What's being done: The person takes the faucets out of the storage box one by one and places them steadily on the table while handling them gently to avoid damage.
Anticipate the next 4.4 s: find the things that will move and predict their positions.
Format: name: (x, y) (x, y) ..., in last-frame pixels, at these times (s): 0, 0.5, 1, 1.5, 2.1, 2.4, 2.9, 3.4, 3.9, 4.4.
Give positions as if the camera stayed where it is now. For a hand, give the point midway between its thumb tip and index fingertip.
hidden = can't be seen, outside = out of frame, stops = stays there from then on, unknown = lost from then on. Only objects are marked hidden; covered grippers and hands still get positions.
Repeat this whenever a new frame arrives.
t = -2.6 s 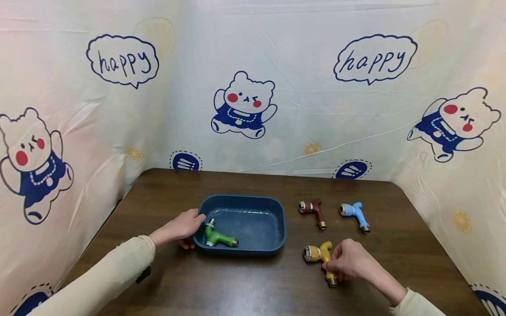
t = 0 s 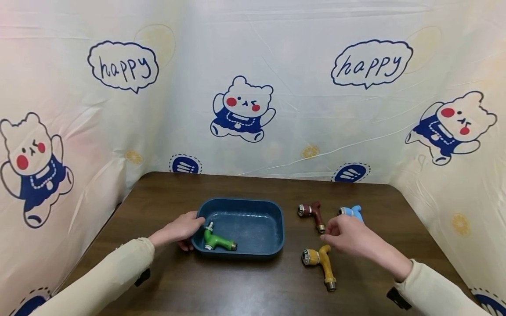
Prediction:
right hand: (316, 241) (306, 235) (299, 229) (293, 226) (284, 218) (280, 218) (271, 215) (262, 216) (256, 216) (253, 215)

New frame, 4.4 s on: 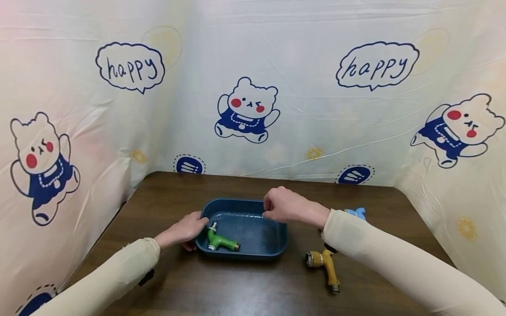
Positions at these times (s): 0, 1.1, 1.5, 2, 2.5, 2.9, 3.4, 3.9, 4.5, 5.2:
green faucet: (219, 241) (219, 241) (219, 241) (219, 241) (219, 241) (219, 241) (219, 241) (219, 240) (226, 238) (231, 238)
right hand: (257, 216) (244, 219) (240, 222) (235, 229) (229, 235) (226, 240) (221, 241) (219, 243) (227, 241) (237, 230)

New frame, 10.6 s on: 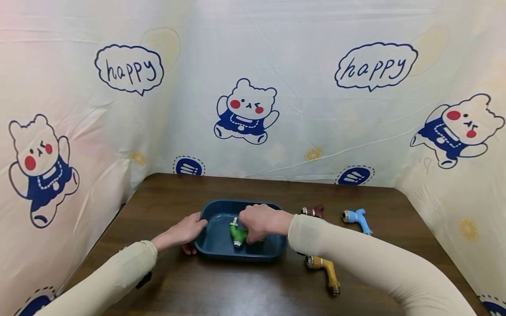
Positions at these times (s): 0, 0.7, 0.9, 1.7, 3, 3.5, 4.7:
green faucet: (242, 235) (246, 237) (247, 235) (252, 235) (258, 231) (261, 230) (269, 231)
right hand: (241, 238) (247, 240) (248, 239) (253, 239) (260, 235) (261, 235) (272, 236)

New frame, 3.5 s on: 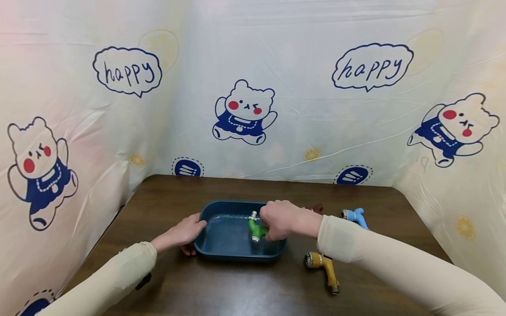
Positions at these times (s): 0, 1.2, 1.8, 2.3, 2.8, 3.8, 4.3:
green faucet: (260, 230) (268, 231) (270, 232) (275, 233) (279, 233) (286, 234) (290, 234)
right hand: (261, 235) (271, 236) (274, 238) (278, 238) (282, 239) (291, 240) (293, 242)

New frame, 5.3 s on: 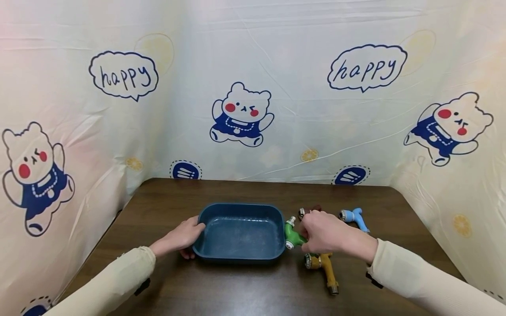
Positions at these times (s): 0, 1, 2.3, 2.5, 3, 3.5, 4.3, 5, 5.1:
green faucet: (296, 238) (305, 243) (314, 248) (315, 248) (319, 251) (325, 254) (333, 257) (341, 260) (342, 260)
right hand: (300, 245) (310, 250) (318, 256) (319, 257) (323, 260) (328, 265) (337, 270) (343, 273) (344, 273)

